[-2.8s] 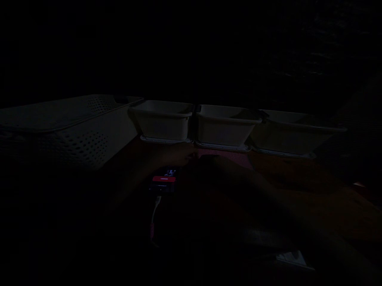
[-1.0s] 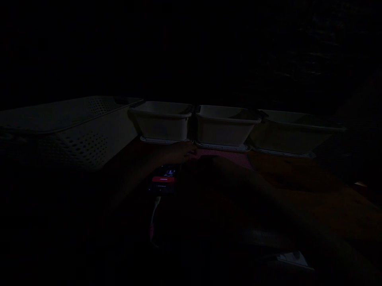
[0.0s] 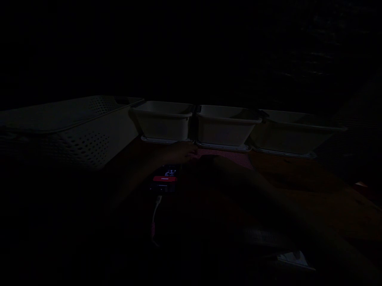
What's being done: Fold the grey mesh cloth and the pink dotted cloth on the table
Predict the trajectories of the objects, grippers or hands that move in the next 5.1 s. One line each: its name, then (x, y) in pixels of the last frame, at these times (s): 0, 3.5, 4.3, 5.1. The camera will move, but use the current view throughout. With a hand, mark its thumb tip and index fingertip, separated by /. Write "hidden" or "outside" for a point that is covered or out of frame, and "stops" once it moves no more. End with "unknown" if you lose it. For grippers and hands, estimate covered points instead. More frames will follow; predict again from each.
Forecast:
left hand: (192, 157)/(198, 154) (190, 155)/(196, 154) (195, 167)/(196, 168) (197, 167)/(196, 167)
right hand: (202, 172)/(196, 173) (237, 150)/(233, 151) (222, 158)/(216, 155) (222, 163)/(218, 161)

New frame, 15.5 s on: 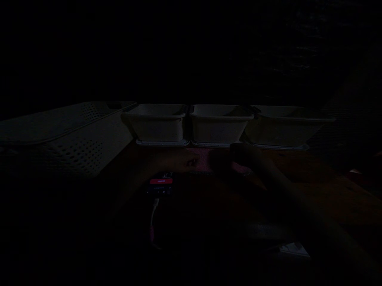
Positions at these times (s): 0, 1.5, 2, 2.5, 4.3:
right hand: (233, 154)/(232, 153) (205, 172)/(198, 164) unknown

